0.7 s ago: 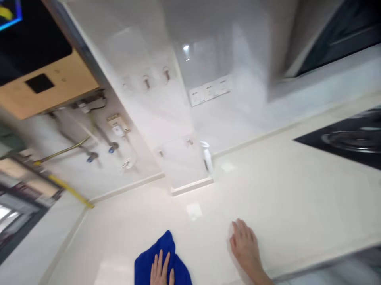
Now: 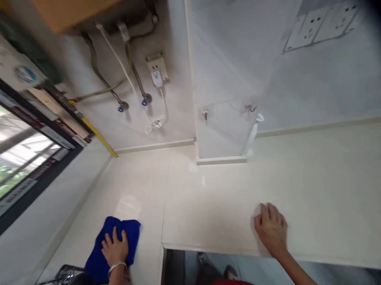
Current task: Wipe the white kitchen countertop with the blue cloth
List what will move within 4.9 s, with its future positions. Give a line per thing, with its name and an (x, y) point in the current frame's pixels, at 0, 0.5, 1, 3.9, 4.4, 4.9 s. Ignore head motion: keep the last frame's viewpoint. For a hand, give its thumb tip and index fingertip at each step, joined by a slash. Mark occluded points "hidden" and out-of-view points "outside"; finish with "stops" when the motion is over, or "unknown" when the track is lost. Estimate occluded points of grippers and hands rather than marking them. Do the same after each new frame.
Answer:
blue cloth: (113, 247) (115, 233) (126, 254) hidden hidden hidden
left hand: (122, 231)/(114, 230) (124, 225)/(115, 225) (135, 244)/(125, 239) unknown
right hand: (260, 220)/(263, 208) (263, 219)/(264, 206) (264, 221)/(265, 209) (261, 216)/(259, 201) stops

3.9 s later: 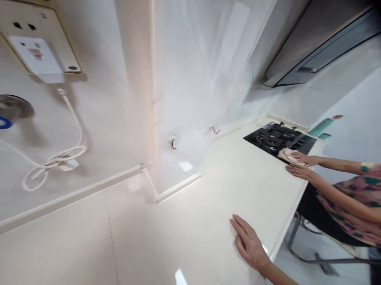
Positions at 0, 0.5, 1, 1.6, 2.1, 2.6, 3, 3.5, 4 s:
blue cloth: hidden hidden hidden (144, 247) (175, 274) (137, 271) (130, 221) (130, 204) (129, 204)

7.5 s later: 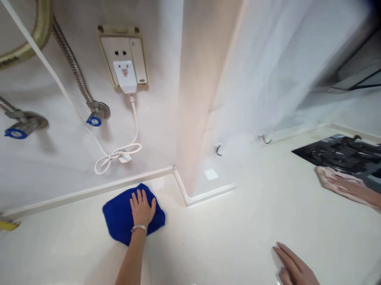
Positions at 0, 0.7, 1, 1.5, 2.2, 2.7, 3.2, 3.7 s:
blue cloth: (133, 214) (184, 252) (191, 256) (238, 248) (235, 211) (186, 235) outside outside
left hand: (152, 200)/(143, 191) (201, 250)/(198, 230) (210, 264)/(207, 244) (259, 244)/(252, 222) (251, 207)/(242, 193) (205, 225)/(195, 209) outside/(85, 283) outside
right hand: (282, 270)/(276, 250) (286, 266)/(278, 246) (285, 265)/(276, 246) (290, 266)/(278, 243) (289, 263)/(281, 241) (286, 263)/(280, 246) (286, 269)/(283, 252) (289, 273)/(284, 252)

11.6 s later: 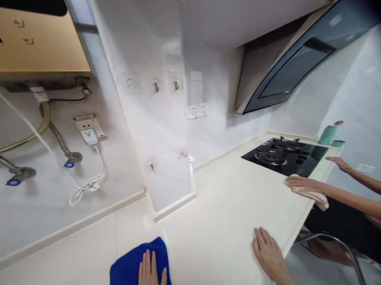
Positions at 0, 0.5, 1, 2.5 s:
blue cloth: (142, 267) (152, 257) (162, 248) (158, 264)

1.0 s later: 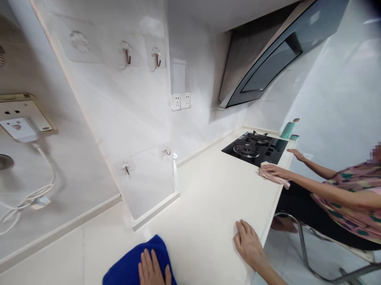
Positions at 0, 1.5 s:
blue cloth: (141, 267) outside
left hand: (166, 264)/(155, 248) (150, 266)/(144, 248)

